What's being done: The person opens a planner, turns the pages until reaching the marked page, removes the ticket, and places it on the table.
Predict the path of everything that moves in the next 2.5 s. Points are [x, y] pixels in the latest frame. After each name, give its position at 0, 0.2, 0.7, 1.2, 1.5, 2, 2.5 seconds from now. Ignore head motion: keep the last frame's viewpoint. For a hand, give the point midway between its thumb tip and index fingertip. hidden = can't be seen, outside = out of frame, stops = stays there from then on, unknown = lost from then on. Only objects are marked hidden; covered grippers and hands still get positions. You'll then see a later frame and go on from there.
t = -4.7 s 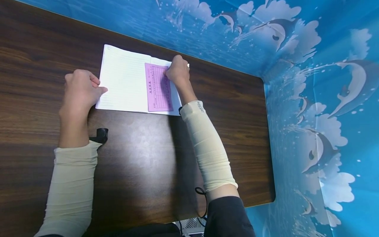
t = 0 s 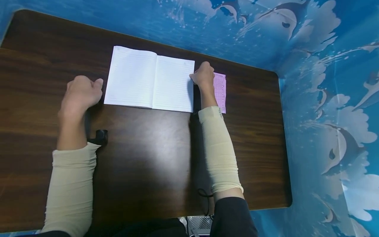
white lined planner notebook: [153, 80] [153, 80] [154, 80] [154, 81] [154, 78] [158, 77] [169, 79]
left hand: [95, 89] [100, 89] [112, 87] [110, 81] [113, 70] [130, 60] [156, 64]

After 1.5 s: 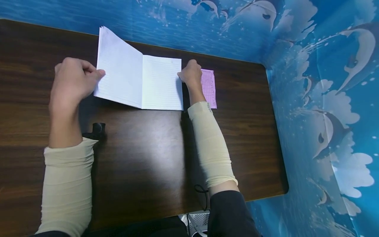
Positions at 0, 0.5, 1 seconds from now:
white lined planner notebook: [140, 79] [144, 77] [155, 79]
left hand: [96, 73] [112, 61] [139, 64]

